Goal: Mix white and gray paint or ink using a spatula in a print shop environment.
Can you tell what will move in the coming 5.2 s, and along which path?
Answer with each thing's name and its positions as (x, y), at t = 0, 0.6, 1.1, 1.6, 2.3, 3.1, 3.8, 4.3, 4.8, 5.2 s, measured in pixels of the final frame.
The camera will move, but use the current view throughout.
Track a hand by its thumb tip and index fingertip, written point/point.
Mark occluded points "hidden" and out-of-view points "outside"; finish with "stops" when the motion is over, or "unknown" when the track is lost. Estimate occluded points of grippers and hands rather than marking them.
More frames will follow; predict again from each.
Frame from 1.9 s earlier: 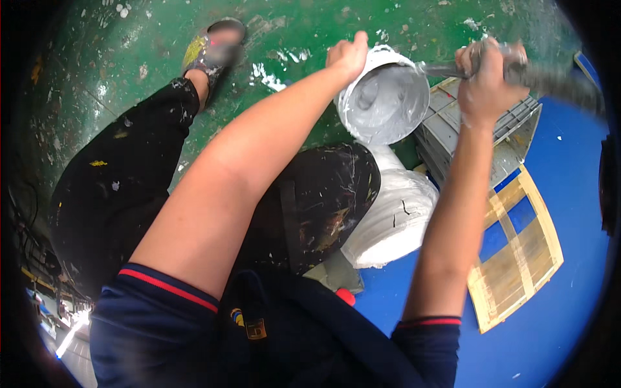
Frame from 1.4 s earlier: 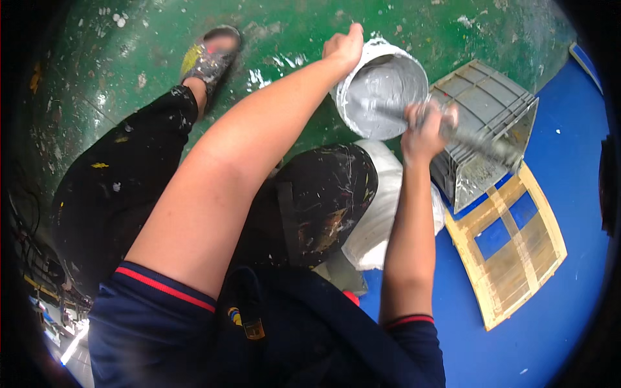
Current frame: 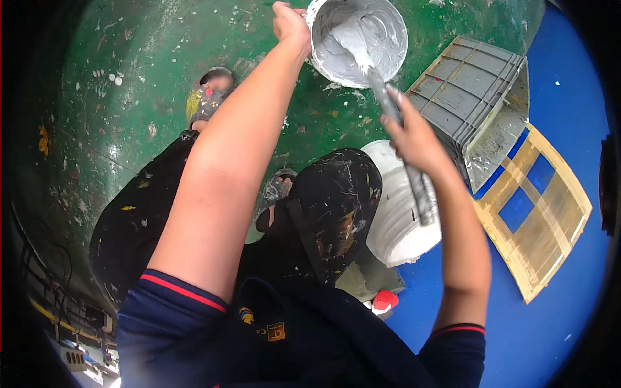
white bucket of gray ink: (356, 41) (366, 45) (362, 41) (362, 41) (362, 41) (362, 41) (359, 46) (342, 48) (338, 39) (338, 39)
long-handled mixing spatula: (385, 103) (400, 187) (375, 121) (371, 178) (352, 134) (373, 110) (402, 142) (434, 78) (373, 131) (407, 102)
left hand: (275, 5)/(299, 10) outside/(315, 10) (227, 33)/(235, 39) (254, 39)/(253, 45) (214, 38)/(205, 41) (329, 48)/(312, 50) (330, 66)/(314, 65) (317, 79)/(302, 74) (103, 170)/(107, 174) (147, 262)/(154, 262)
right hand: (383, 124)/(390, 99) (394, 249)/(406, 227) (378, 150)/(362, 155) (372, 222)/(361, 233) (347, 180)/(357, 165) (363, 154)/(348, 156) (430, 192)/(426, 179) (489, 96)/(472, 74) (358, 147)/(365, 149) (424, 138)/(424, 126)

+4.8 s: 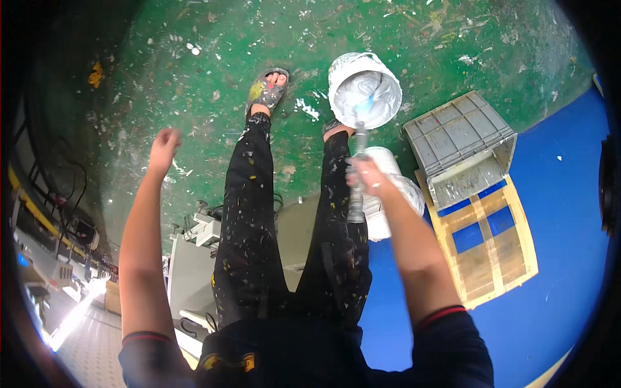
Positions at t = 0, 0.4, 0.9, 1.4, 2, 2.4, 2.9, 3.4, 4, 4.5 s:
white bucket of gray ink: (364, 91) (364, 91) (364, 91) (364, 91) (364, 91) (364, 91) (364, 91) (364, 91) (358, 88) (481, 111)
long-handled mixing spatula: (361, 150) (389, 138) (348, 149) (378, 140) (352, 152) (360, 146) (393, 134) (411, 141) (354, 144) (497, 174)
left hand: (177, 132)/(176, 132) (202, 196)/(203, 196) (189, 197)/(192, 196) (184, 215)/(189, 214) (193, 211)/(198, 211) (197, 207)/(203, 208) (187, 212)/(193, 213) (189, 198)/(194, 200) (325, 94)/(311, 82) (429, 95)/(415, 79)
right hand: (349, 158)/(353, 159) (391, 164)/(396, 156) (362, 166)/(360, 162) (377, 160)/(374, 157) (360, 164)/(361, 168) (364, 160)/(364, 162) (390, 160)/(387, 157) (408, 168)/(404, 166) (350, 156)/(355, 158) (505, 193)/(504, 172)

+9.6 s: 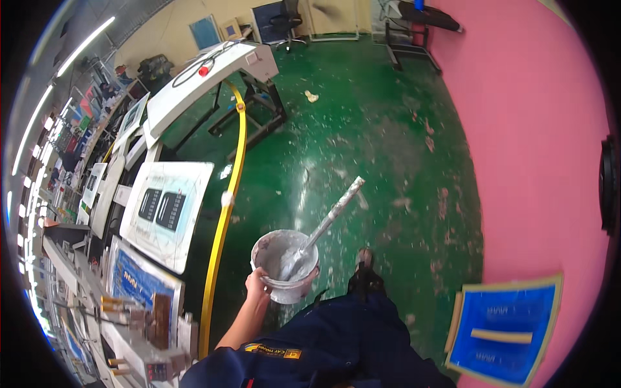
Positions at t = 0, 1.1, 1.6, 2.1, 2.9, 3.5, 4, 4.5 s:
white bucket of gray ink: (285, 265) (295, 30) (261, 23) (220, 35) (167, 70) (133, 94) (107, 123) (84, 156)
long-handled mixing spatula: (323, 225) (308, 24) (267, 17) (219, 31) (165, 70) (129, 95) (104, 125) (83, 155)
left hand: (265, 273)/(262, 274) (289, 31)/(286, 33) (258, 25)/(257, 26) (219, 35)/(218, 37) (166, 70)/(167, 71) (134, 93)/(134, 94) (107, 122)/(107, 122) (84, 155)/(84, 156)
right hand: (417, 314)/(411, 309) (326, 49)/(324, 52) (294, 10)/(294, 13) (260, 24)/(260, 26) (182, 50)/(183, 51) (135, 81)/(136, 81) (110, 113)/(111, 114) (83, 151)/(81, 154)

